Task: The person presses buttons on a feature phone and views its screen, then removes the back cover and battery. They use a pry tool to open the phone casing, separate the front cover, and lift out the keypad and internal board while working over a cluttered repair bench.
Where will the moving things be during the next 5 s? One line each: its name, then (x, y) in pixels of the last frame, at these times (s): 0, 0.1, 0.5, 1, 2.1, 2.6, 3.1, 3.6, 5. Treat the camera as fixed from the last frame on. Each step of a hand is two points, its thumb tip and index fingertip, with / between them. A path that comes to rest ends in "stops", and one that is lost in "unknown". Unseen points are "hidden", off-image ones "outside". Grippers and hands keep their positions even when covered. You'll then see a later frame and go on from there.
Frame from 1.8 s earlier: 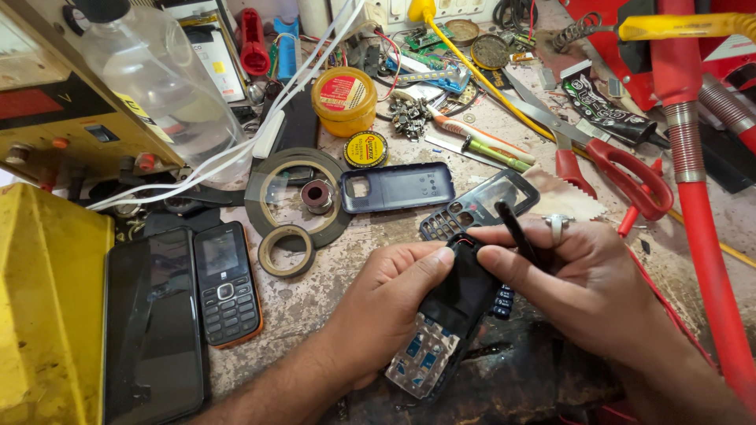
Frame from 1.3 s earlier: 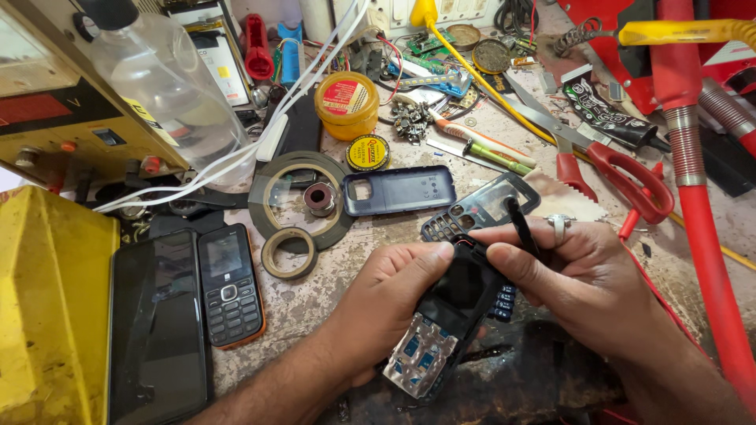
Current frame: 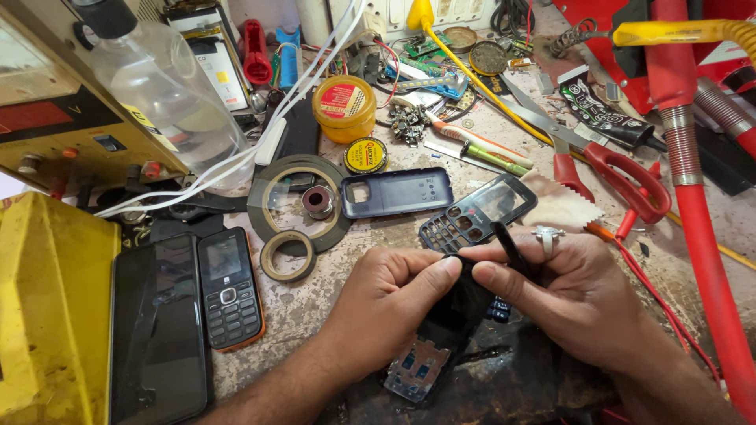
black feature phone body with exposed board: (439, 328) (444, 328) (443, 331) (446, 328) (449, 308) (443, 305) (437, 303) (426, 317) (410, 297)
black tweezers: (513, 251) (517, 246) (516, 248) (515, 244) (512, 229) (506, 227) (500, 231) (540, 246) (547, 241)
left hand: (453, 268)/(462, 299) (457, 269)/(470, 296) (450, 267)/(471, 295) (454, 263)/(474, 288) (440, 244)/(453, 275) (433, 237)/(454, 266) (440, 251)/(455, 253) (441, 264)/(431, 248) (443, 344)/(429, 233)
right hand: (485, 277)/(470, 257) (491, 272)/(473, 254) (488, 275)/(473, 257) (489, 268)/(474, 257) (475, 252)/(468, 247) (470, 249)/(463, 248) (473, 250)/(457, 243) (530, 260)/(504, 218) (526, 254)/(513, 237)

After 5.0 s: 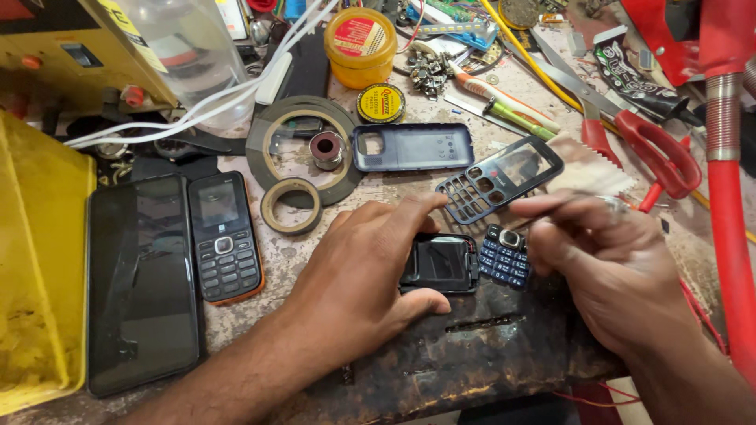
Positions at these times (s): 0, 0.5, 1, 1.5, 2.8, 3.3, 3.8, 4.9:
black feature phone body with exposed board: (413, 262) (415, 263) (416, 264) (420, 270) (427, 275) stops
black tweezers: (555, 215) (557, 186) (550, 176) (555, 193) (567, 192) (548, 189) (517, 198) (527, 233)
left hand: (444, 311)/(440, 197) (432, 309)/(430, 184) (430, 308)/(437, 208) (433, 314)/(446, 241) (423, 311)/(455, 248) (426, 320)/(446, 265) stops
right hand: (531, 228)/(520, 209) (502, 222)/(509, 197) (502, 218)/(504, 191) (499, 234)/(503, 211) (503, 233)/(513, 202) (512, 233)/(500, 214) (497, 240)/(484, 233) (517, 254)/(518, 260)

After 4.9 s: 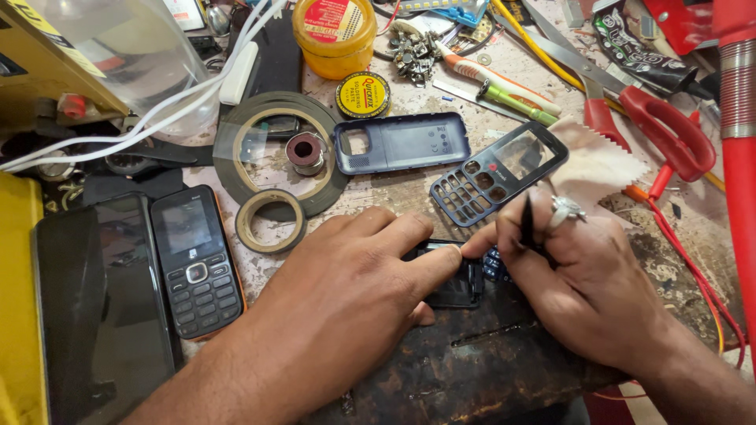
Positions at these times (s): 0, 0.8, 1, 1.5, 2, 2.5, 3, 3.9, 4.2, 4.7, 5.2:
black tweezers: (528, 224) (506, 285) (544, 201) (543, 166) (505, 188) (495, 184) (518, 192) (487, 199) (484, 202) (480, 200) (470, 204)
left hand: (425, 322)/(449, 264) (429, 318)/(421, 235) (432, 321)/(438, 242) (429, 320)/(434, 249) (430, 320)/(434, 250) (431, 318)/(433, 249) (429, 326)/(433, 259) (434, 317)/(417, 230) (431, 324)/(422, 206) (426, 332)/(412, 243) (425, 332)/(412, 245)
right hand: (519, 246)/(520, 253) (520, 255)/(513, 259) (514, 232)/(513, 233) (516, 211)/(512, 206) (492, 219)/(477, 229) (485, 222)/(462, 236) (509, 229)/(500, 235) (481, 237)/(468, 234) (481, 231)/(472, 236) (465, 228)/(464, 237) (468, 241)/(462, 243)

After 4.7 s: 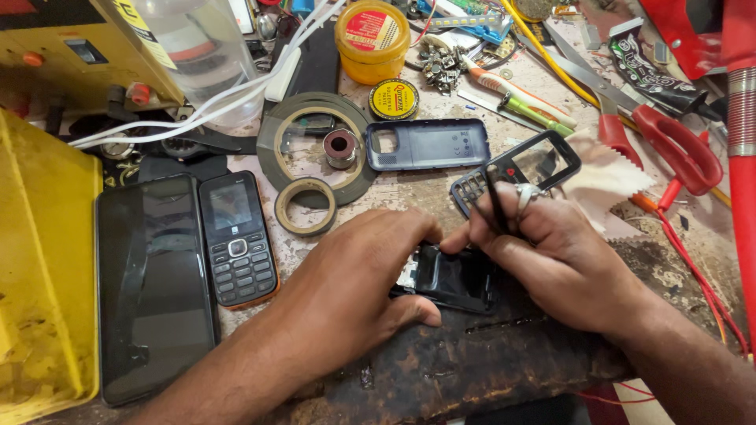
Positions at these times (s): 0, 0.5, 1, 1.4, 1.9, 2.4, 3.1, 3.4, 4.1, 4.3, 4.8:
black tweezers: (494, 205) (484, 210) (534, 235) (482, 306) (477, 312) (477, 314) (480, 303) (552, 242) (501, 299) (500, 299) (491, 300)
left hand: (436, 327)/(428, 241) (436, 326)/(428, 243) (461, 394)/(410, 230) (456, 398)/(404, 231) (450, 389)/(405, 243) (456, 394)/(405, 237) (420, 318)/(412, 252) (436, 323)/(453, 217) (438, 315)/(434, 172) (439, 315)/(432, 172) (437, 316)/(438, 187)
right hand: (478, 232)/(476, 240) (480, 244)/(475, 247) (525, 237)/(502, 227) (460, 334)/(470, 238) (459, 328)/(470, 242) (462, 329)/(470, 247) (468, 323)/(476, 239) (534, 271)/(539, 240) (504, 313)/(514, 298) (505, 315)/(517, 301) (497, 315)/(506, 302)

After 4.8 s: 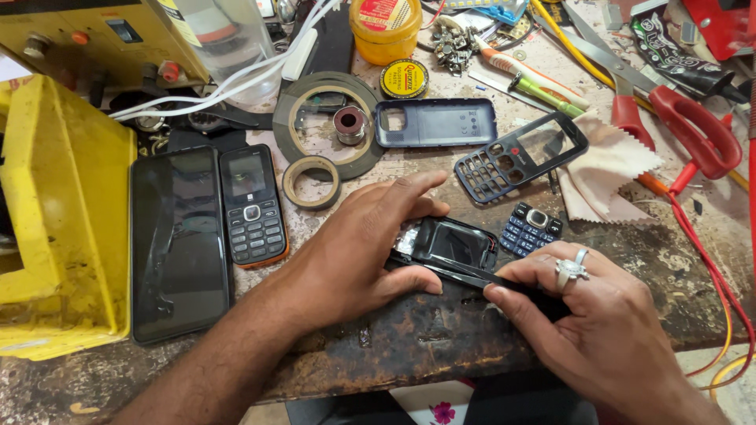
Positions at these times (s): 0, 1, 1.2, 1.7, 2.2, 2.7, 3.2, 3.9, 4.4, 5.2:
black feature phone body with exposed board: (435, 246) (434, 247) (433, 246) (434, 245) (430, 247) (429, 248) (426, 242) (480, 254) (481, 264) (485, 268)
black tweezers: (496, 282) (493, 281) (492, 280) (510, 288) (541, 280) (542, 294) (576, 214) hidden hidden hidden
left hand: (441, 293)/(445, 167) (438, 294)/(440, 171) (439, 294)/(441, 171) (443, 298)/(440, 187) (450, 282)/(456, 207) (444, 279)/(449, 213) (447, 287)/(447, 191) (507, 275)/(472, 183) (504, 286)/(470, 190) (507, 298)/(480, 197)
right hand: (502, 296)/(511, 284) (494, 292)/(503, 278) (493, 294)/(503, 280) (512, 305)/(522, 286) (541, 297)/(547, 283) (541, 309)/(549, 295) (557, 218)/(580, 191) (516, 235)/(498, 201) (510, 230)/(498, 211) (513, 219)/(503, 215)

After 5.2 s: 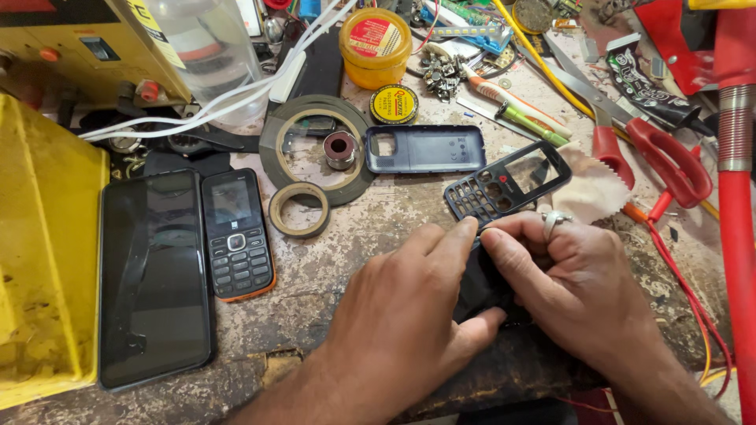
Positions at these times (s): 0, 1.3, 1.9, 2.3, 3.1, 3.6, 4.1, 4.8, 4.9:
black feature phone body with exposed board: (472, 290) (473, 306) (475, 326) (484, 306) (497, 298) (493, 299) (482, 290) (482, 280) (483, 280)
left hand: (496, 323)/(468, 220) (462, 257)/(470, 244) (460, 247)/(479, 269) (471, 259)/(495, 250) (483, 272)/(505, 232) (474, 269)/(491, 232) (449, 236)/(471, 222) (444, 237)/(461, 219) (443, 238)/(461, 220)
right hand: (499, 241)/(488, 236) (489, 250)/(476, 225) (518, 254)/(486, 238) (502, 265)/(488, 226) (516, 265)/(505, 220) (506, 266)/(495, 223) (527, 247)/(501, 205) (463, 332)/(499, 223) (459, 332)/(498, 222)

